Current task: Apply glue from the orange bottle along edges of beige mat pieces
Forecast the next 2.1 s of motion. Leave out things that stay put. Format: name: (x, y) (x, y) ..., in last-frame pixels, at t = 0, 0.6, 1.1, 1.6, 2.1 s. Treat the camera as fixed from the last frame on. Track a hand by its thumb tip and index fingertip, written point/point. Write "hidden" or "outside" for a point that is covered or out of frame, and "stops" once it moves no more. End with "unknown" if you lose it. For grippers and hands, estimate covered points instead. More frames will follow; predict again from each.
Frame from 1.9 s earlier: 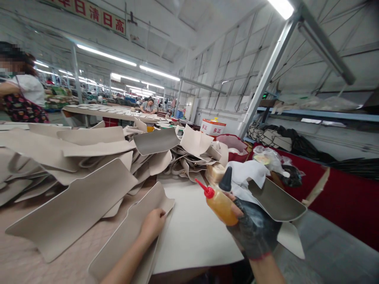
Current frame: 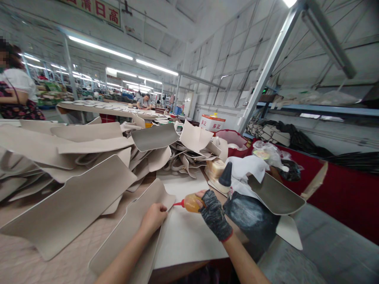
orange glue bottle with red nozzle: (193, 204) (193, 206) (193, 215) (194, 228) (192, 247)
right hand: (200, 200)/(197, 195) (200, 201)/(196, 197) (200, 209)/(198, 205) (202, 220)/(200, 216) (203, 235)/(200, 231)

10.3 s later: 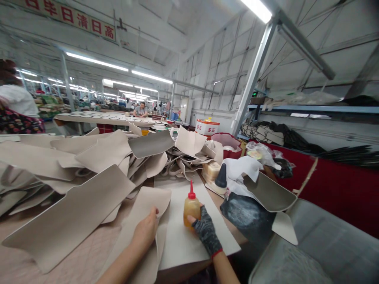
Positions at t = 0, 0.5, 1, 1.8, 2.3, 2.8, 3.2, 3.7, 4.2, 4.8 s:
orange glue bottle with red nozzle: (192, 211) (216, 206) (198, 209) (191, 199) (203, 196) (191, 199) (189, 197) (188, 196) (190, 202) (190, 215)
left hand: (155, 219)/(157, 215) (159, 220)/(168, 210) (161, 213)/(167, 207) stops
right hand: (191, 216)/(196, 203) (220, 206)/(217, 196) (204, 203)/(205, 198) (196, 195)/(196, 191) (206, 191)/(208, 186) (196, 194)/(196, 191) (193, 192)/(194, 189) (191, 193)/(191, 189) (193, 197)/(193, 194) (194, 208)/(195, 205)

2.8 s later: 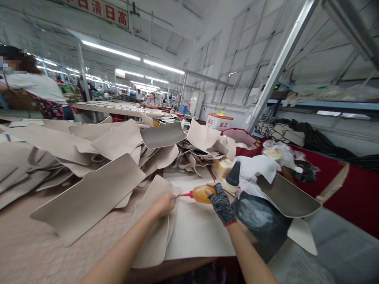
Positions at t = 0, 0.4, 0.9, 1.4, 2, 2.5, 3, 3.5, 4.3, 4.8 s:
orange glue bottle with red nozzle: (203, 194) (201, 192) (200, 191) (202, 197) (202, 211) (203, 226) (206, 242) (207, 236) (214, 240) (213, 206)
left hand: (171, 206)/(177, 198) (172, 206)/(177, 198) (172, 207)/(177, 199) (172, 207)/(177, 199) (172, 208)/(177, 199) (173, 208)/(178, 201) (173, 209)/(178, 202) (174, 208)/(178, 200) (176, 207)/(178, 197) (176, 220)/(182, 215)
right hand: (209, 190)/(209, 187) (206, 188)/(206, 184) (204, 188)/(203, 184) (206, 192)/(205, 189) (207, 205)/(207, 201) (209, 217)/(209, 214) (212, 231)/(211, 226) (213, 224)/(213, 221) (220, 227)/(218, 224) (215, 210)/(211, 206)

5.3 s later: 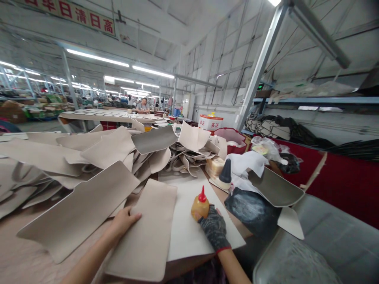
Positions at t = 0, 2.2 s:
beige mat piece: (146, 229) (100, 247)
left hand: (140, 212)/(136, 211) (72, 266)/(71, 250)

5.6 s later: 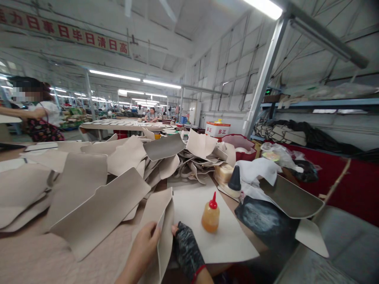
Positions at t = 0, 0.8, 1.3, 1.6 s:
orange glue bottle with red nozzle: (211, 216) (212, 213) (217, 208) (220, 204)
beige mat piece: (153, 233) (158, 227) stops
left hand: (161, 225)/(160, 234) (176, 214)/(178, 218) (182, 212)/(180, 214) (181, 209)/(180, 211)

